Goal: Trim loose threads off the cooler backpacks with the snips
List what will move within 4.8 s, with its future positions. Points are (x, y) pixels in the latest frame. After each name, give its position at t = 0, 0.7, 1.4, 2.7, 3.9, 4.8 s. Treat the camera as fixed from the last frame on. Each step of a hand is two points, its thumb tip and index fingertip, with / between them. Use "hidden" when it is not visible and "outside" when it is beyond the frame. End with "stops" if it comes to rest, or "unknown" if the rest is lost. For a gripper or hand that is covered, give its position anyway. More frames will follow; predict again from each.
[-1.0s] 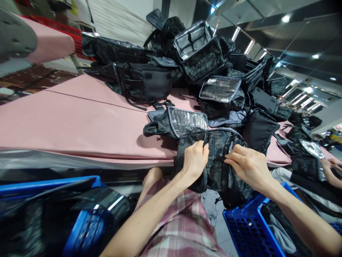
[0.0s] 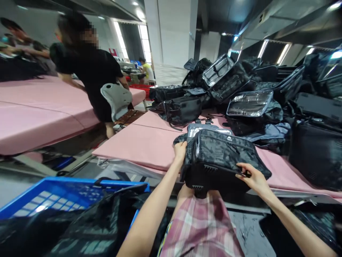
black camouflage cooler backpack with silver lining: (220, 157) (226, 162) (222, 162) (220, 167) (219, 166) (221, 162)
small black thread snips: (244, 173) (203, 139) (236, 163) (220, 163) (210, 167) hidden
left hand: (190, 139)/(189, 147) (191, 148)/(190, 153) (189, 153)/(187, 158) (207, 165)/(208, 165) (201, 153)/(201, 162) (221, 161)/(218, 160)
right hand: (242, 169)/(242, 163) (202, 140)/(203, 138) (238, 163)/(236, 161) (223, 163)/(218, 160) (212, 166)/(213, 167) (207, 192)/(206, 187)

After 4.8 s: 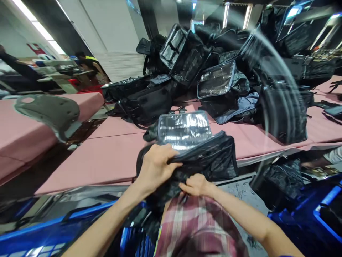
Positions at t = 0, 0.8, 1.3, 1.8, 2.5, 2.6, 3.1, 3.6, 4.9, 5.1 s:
black camouflage cooler backpack with silver lining: (187, 156) (188, 170) (189, 167) (189, 166) stops
small black thread snips: hidden (199, 187) (198, 198) (196, 202) (197, 200) (194, 200) (197, 205) (200, 207) (196, 209) (199, 207)
left hand: (180, 158)/(178, 158) (194, 215)/(194, 216) (193, 208)/(194, 210) (193, 207)/(194, 208) (192, 212)/(188, 206) (194, 217)/(188, 209) (190, 216)/(190, 212) stops
right hand: (180, 191)/(180, 185) (199, 191)/(200, 186) (199, 194)/(199, 195) (197, 202)/(199, 202) (193, 200)/(196, 205) (191, 199)/(193, 206) (195, 208)/(195, 205) (199, 208)/(198, 206) (198, 211)/(198, 214) (199, 208)/(198, 209)

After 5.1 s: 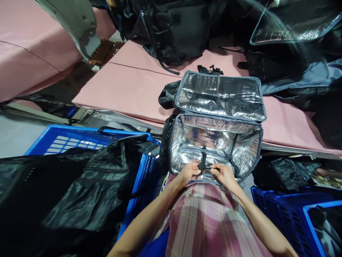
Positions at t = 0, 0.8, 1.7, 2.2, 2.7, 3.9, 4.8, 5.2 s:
small black thread snips: (211, 168) (208, 165) (206, 167) (210, 163) hidden (238, 115) (232, 115) (230, 114)
right hand: (211, 169)/(209, 169) (209, 166)/(207, 164) (207, 168)/(205, 167) (209, 165)/(206, 165) (214, 164)/(212, 163) (236, 119)/(235, 121) (240, 113)/(238, 115) (239, 112)/(234, 113)

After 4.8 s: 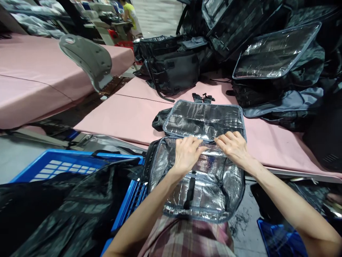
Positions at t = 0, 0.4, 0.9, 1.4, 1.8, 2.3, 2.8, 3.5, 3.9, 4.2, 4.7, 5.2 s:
small black thread snips: (212, 142) (210, 141) (207, 140) (215, 141) (215, 142) (216, 142) (203, 137) (207, 138) (209, 135) (207, 135) (206, 142) (204, 141)
left hand: (205, 146)/(204, 143) (200, 137)/(199, 142) (199, 136)/(199, 143) (208, 147)/(207, 145) (211, 146)/(210, 147) (206, 149)/(205, 150) (198, 144)/(197, 147) (198, 146)/(194, 144) (196, 147)/(195, 147) (201, 146)/(199, 144) (200, 147)/(201, 150) (200, 146)/(202, 150)
right hand: (219, 140)/(218, 141) (217, 139)/(214, 140) (212, 138)/(213, 138) (224, 141)/(219, 140) (223, 141)/(218, 140) (223, 140)/(220, 139) (208, 136)/(207, 136) (213, 138)/(212, 136) (209, 140)/(206, 134) (203, 138)/(204, 141) (213, 142)/(210, 141) (211, 141)/(208, 140)

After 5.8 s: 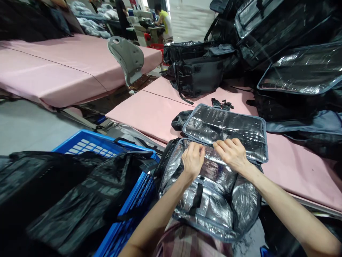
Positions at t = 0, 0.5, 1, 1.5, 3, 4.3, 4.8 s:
small black thread snips: (212, 146) (222, 143) (219, 152) (213, 148) (231, 184) (244, 185) (236, 181)
left hand: (203, 148)/(202, 148) (199, 144)/(200, 143) (201, 144)/(204, 142) (203, 143)/(200, 145) (211, 170)/(211, 171) (220, 175)/(221, 176) (221, 172)/(221, 175)
right hand: (218, 146)/(214, 145) (220, 145)/(221, 142) (217, 154)/(217, 152) (213, 149)/(212, 149) (235, 186)/(227, 181) (246, 188)/(247, 180) (240, 184)/(239, 182)

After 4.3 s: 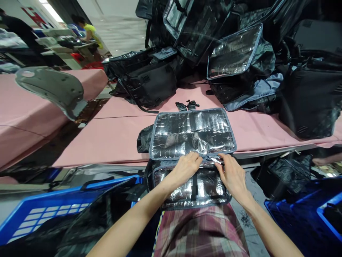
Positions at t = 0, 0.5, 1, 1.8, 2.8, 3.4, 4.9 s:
small black thread snips: (216, 161) (210, 160) (204, 162) hidden (191, 140) (204, 137) (196, 138)
left hand: (197, 162)/(199, 163) (197, 160)/(199, 162) (193, 162)/(196, 161) (173, 158)/(175, 154) (183, 146)/(183, 147) (186, 141)/(186, 144) (185, 140)/(185, 143)
right hand: (218, 162)/(218, 156) (213, 161)/(214, 160) (207, 161)/(207, 161) (195, 152)/(192, 154) (190, 145)/(195, 146) (203, 140)/(200, 136) (197, 136)/(197, 136)

